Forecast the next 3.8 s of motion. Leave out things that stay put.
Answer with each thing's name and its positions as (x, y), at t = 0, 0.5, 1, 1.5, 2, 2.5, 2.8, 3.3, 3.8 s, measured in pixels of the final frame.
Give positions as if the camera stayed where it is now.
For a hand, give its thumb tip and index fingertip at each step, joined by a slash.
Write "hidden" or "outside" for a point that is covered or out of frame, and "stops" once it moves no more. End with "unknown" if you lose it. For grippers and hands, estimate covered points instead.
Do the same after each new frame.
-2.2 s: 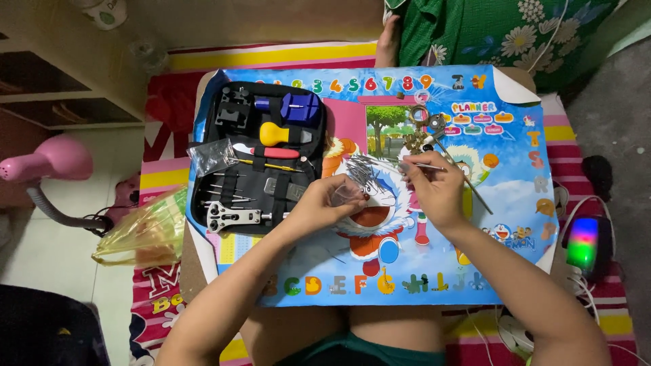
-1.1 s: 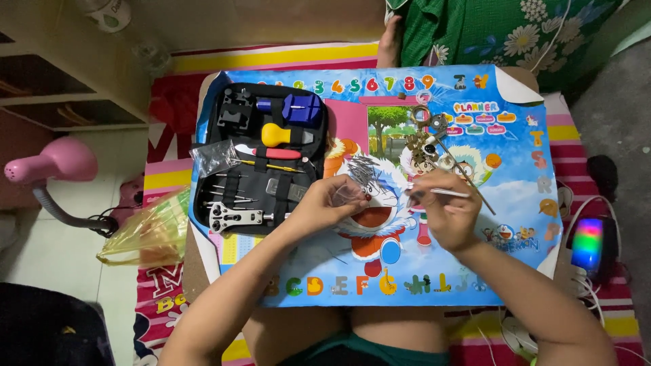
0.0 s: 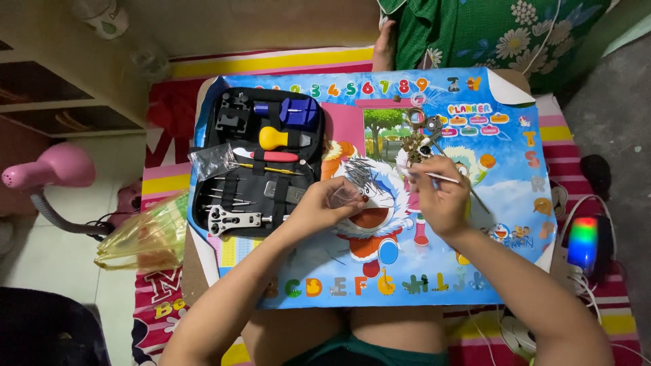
metal tweezers: (427, 174) (423, 184) (403, 184) (382, 226) (400, 224) (390, 227) (388, 224) (387, 239) (397, 227)
small clear plastic bag: (344, 196) (343, 197) (340, 190) (333, 182) (332, 182) (332, 181) (335, 185) (343, 187) (342, 189)
left hand: (362, 209)/(359, 203) (362, 209)/(359, 203) (361, 204)/(359, 197) (354, 194)/(350, 188) (355, 193)/(352, 188) (353, 191)/(350, 184) (357, 194)/(353, 188) (357, 200)/(357, 193) (357, 199)/(356, 194)
right hand: (416, 167)/(412, 171) (418, 182)/(418, 181) (394, 182)/(398, 178) (379, 221)/(374, 218) (382, 225)/(383, 220) (377, 225)/(381, 220) (377, 218)/(379, 213) (376, 231)/(383, 232) (384, 228)/(386, 223)

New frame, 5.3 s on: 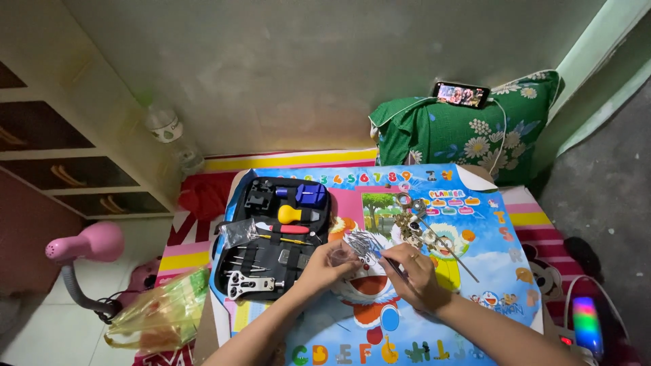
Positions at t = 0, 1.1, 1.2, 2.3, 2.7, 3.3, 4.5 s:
metal tweezers: (390, 263) (386, 267) (386, 267) (384, 268) (410, 246) (404, 243) (391, 250)
right hand: (382, 262)/(383, 254) (378, 269)/(375, 258) (378, 269)/(375, 259) (378, 271)/(375, 261) (397, 240)/(393, 239) (392, 240)/(389, 237) (380, 248)/(377, 249)

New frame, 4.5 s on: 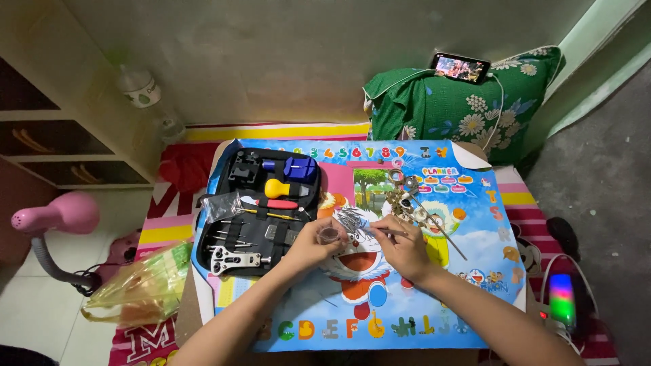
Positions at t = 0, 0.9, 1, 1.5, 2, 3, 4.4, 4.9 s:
metal tweezers: (382, 230) (390, 238) (388, 242) (387, 247) (389, 245) (392, 236) (374, 248) (368, 256)
small clear plastic bag: (329, 234) (329, 231) (330, 231) (334, 236) (334, 237) (339, 243) (346, 248) (345, 253)
left hand: (347, 247)/(349, 238) (352, 240)/(352, 228) (353, 240)/(353, 229) (353, 245)/(354, 239) (353, 247)/(353, 240) (351, 248)/(349, 243) (349, 247)/(355, 243) (355, 255)/(360, 251)
right hand: (371, 227)/(368, 228) (375, 234)/(372, 234) (372, 238)/(369, 237) (371, 244)/(367, 244) (373, 243)/(370, 243) (377, 235)/(375, 236) (359, 250)/(355, 245) (356, 253)/(363, 258)

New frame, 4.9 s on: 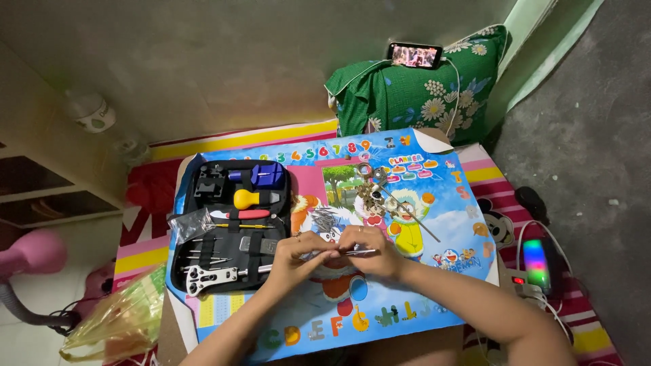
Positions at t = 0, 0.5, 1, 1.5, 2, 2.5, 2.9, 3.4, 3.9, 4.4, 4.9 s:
metal tweezers: (346, 253) (345, 250) (344, 239) (343, 238) (349, 232) (351, 228) (348, 244) (345, 238) (357, 225) (351, 236) (355, 232)
small clear plastic bag: (323, 253) (322, 250) (326, 241) (326, 242) (327, 245) (328, 242) (328, 249) (326, 246) (341, 239) (339, 247) (334, 246)
left hand: (333, 254)/(338, 249) (338, 257)/(336, 229) (336, 255)/(332, 241) (335, 250)/(331, 242) (342, 260)/(338, 258) (340, 256)/(319, 209) (341, 252)/(335, 222) outside/(399, 328) (353, 249)/(343, 200) (347, 254)/(344, 216) (346, 258)/(343, 221)
right hand: (335, 252)/(341, 256) (336, 255)/(343, 254) (338, 245)/(345, 249) (340, 240)/(343, 247) (345, 236)/(339, 232) (346, 231)/(340, 226) (337, 250)/(333, 243) (340, 245)/(331, 234) (352, 231)/(347, 223) (344, 238)/(341, 230) (346, 234)/(342, 228)

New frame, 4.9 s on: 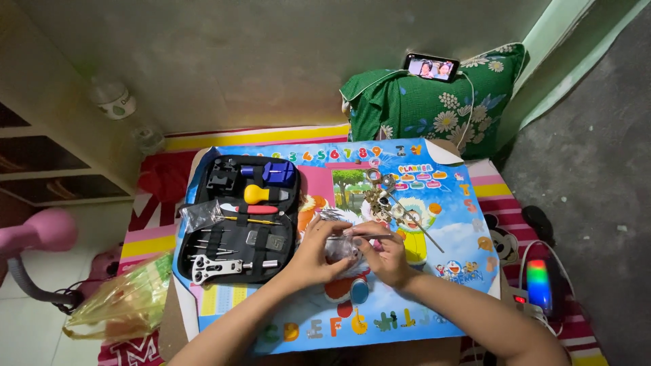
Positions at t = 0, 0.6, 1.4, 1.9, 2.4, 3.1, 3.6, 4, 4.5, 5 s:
metal tweezers: (362, 237) (385, 223) (373, 238) (369, 239) (364, 240) (363, 240) (351, 259) (372, 256) (363, 262) (332, 302)
small clear plastic bag: (341, 249) (327, 237) (306, 222) (299, 220) (302, 222) (305, 223) (304, 223) (314, 235) stops
left hand: (352, 263)/(351, 225) (338, 246)/(338, 227) (329, 223)/(324, 219) (326, 215)/(316, 215) (324, 221)/(317, 217) (325, 222)/(321, 220) (324, 223)/(320, 220) (331, 237)/(328, 233) (335, 237)/(332, 229) (334, 234)/(330, 223)
right hand: (353, 238)/(350, 233) (388, 219)/(376, 220) (358, 237)/(355, 235) (354, 237)/(352, 235) (348, 239)/(349, 234) (349, 237)/(346, 238) (335, 258)/(333, 259) (356, 254)/(359, 254) (349, 267)/(351, 262) (321, 303)/(319, 302)

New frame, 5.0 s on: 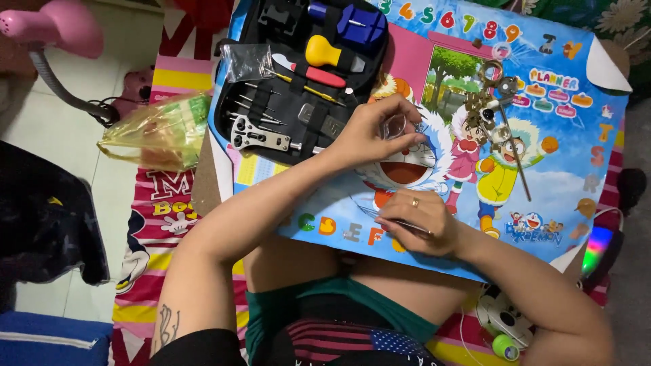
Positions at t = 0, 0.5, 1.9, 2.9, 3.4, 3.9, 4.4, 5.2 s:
metal tweezers: (397, 222) (400, 222) (394, 226) (450, 197) (421, 224) (426, 233) (403, 227) (427, 240)
small clear plastic bag: (396, 128) (396, 133) (401, 139) (406, 152) (411, 139) (402, 158) (402, 174) (394, 162)
left hand: (420, 138)/(420, 122) (421, 151)/(424, 127) (425, 158)/(428, 136) (418, 168)/(427, 150) (431, 144)/(434, 140) (421, 160)/(426, 155) (422, 183)/(425, 178) (416, 177)/(411, 174)
right hand: (383, 219)/(380, 217) (388, 220)/(383, 219) (382, 224)/(374, 218) (440, 198)/(443, 192) (416, 223)/(424, 228) (416, 226)/(423, 224) (406, 238)/(402, 235) (406, 229)/(413, 232)

